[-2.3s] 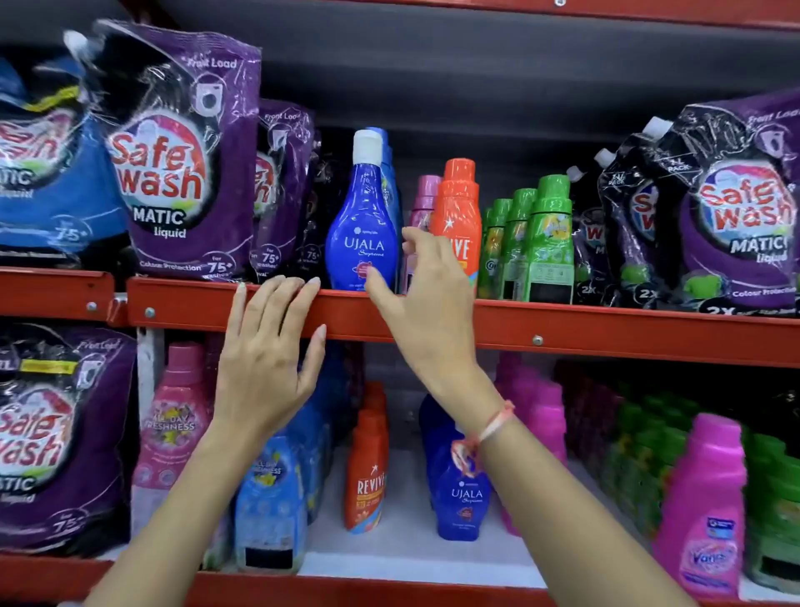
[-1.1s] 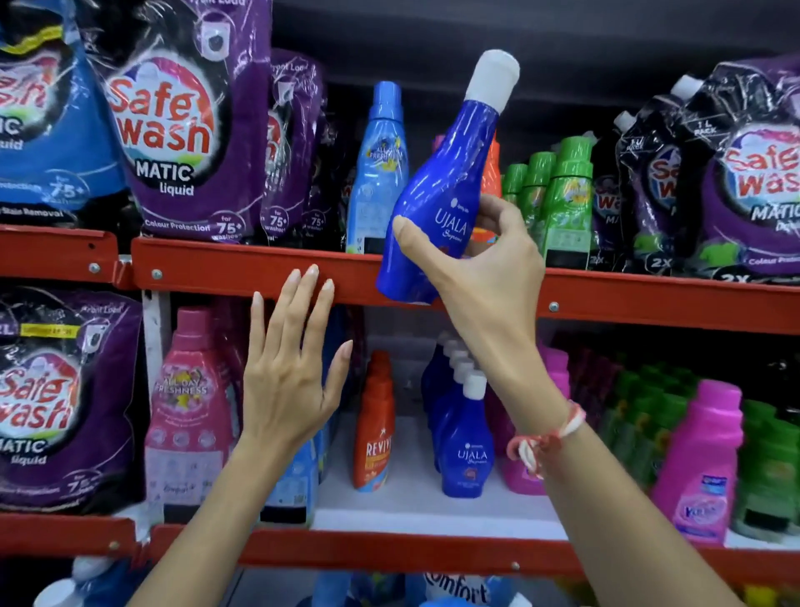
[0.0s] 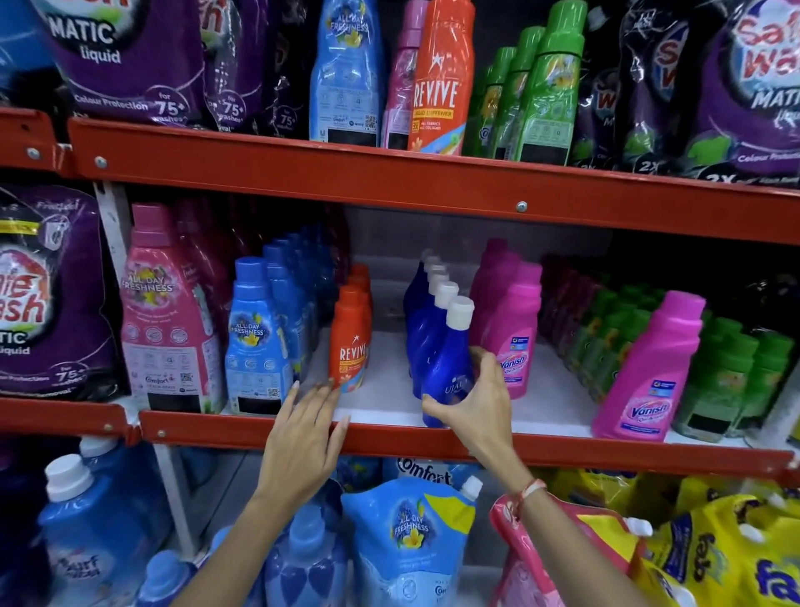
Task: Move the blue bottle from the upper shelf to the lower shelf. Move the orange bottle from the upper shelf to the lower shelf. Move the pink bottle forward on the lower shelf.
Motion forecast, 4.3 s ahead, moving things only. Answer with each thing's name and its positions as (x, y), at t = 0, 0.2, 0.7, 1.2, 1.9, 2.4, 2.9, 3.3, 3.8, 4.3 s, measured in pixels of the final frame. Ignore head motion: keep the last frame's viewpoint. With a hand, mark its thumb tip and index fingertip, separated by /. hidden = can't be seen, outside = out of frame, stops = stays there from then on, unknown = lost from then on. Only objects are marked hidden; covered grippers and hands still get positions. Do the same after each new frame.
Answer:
orange Revive bottle: (441, 78) (441, 78) (441, 78) (441, 78) (511, 27) (454, 231) (381, 351) (366, 367) (362, 372) (362, 372)
left hand: (344, 415)/(334, 393) (344, 416)/(333, 397) (346, 417)/(331, 401) (346, 432)/(329, 423) (345, 414)/(327, 400) (345, 419)/(329, 403) (337, 413)/(331, 400) (336, 412)/(333, 397) (338, 413)/(330, 398) (339, 412)/(327, 403)
right hand: (421, 402)/(464, 353) (423, 402)/(463, 352) (446, 334)/(461, 309) (432, 140)/(491, 106) (474, 52)/(497, 62) (429, 259)/(457, 240) (363, 373)/(395, 353) (346, 390)/(378, 370) (403, 377)/(409, 385) (600, 400)/(668, 400)

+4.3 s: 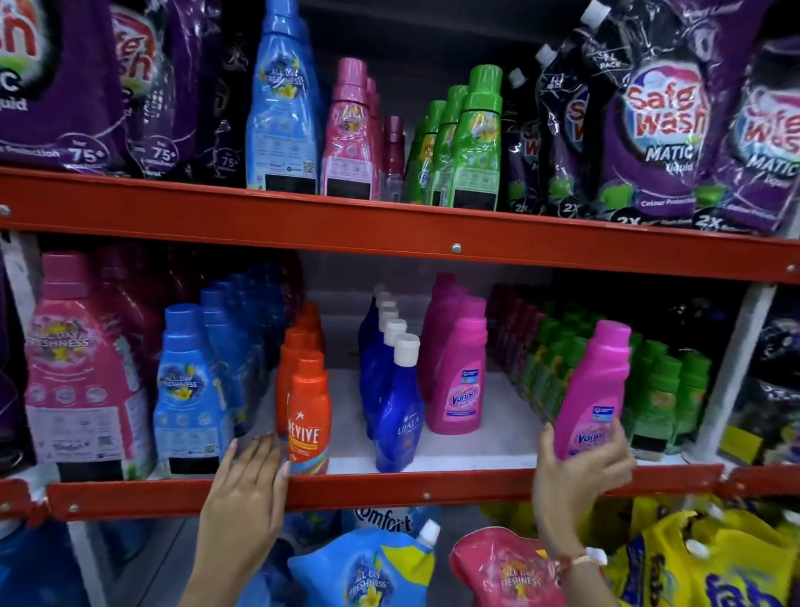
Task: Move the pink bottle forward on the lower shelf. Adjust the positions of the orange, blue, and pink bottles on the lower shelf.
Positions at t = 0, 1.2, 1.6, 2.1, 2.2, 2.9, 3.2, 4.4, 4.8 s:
orange Revive bottle: (308, 418) (308, 418) (308, 418) (308, 417) (306, 417) (291, 417) stops
bright pink Vanish bottle: (592, 397) (487, 393) stops
left hand: (284, 465)/(273, 454) (284, 465)/(276, 450) (283, 463)/(283, 453) (275, 443)/(294, 421) (273, 442)/(292, 422) (250, 447)/(269, 423) (251, 445)/(269, 424) (347, 408)/(373, 419) (356, 401)/(382, 424)
right hand: (548, 429)/(608, 425) (465, 432)/(494, 390) (472, 417)/(490, 394) (333, 434)/(304, 454) (341, 437)/(305, 458) (338, 428)/(315, 429) (330, 424)/(304, 422) (430, 401)/(416, 424) (430, 407)/(418, 423)

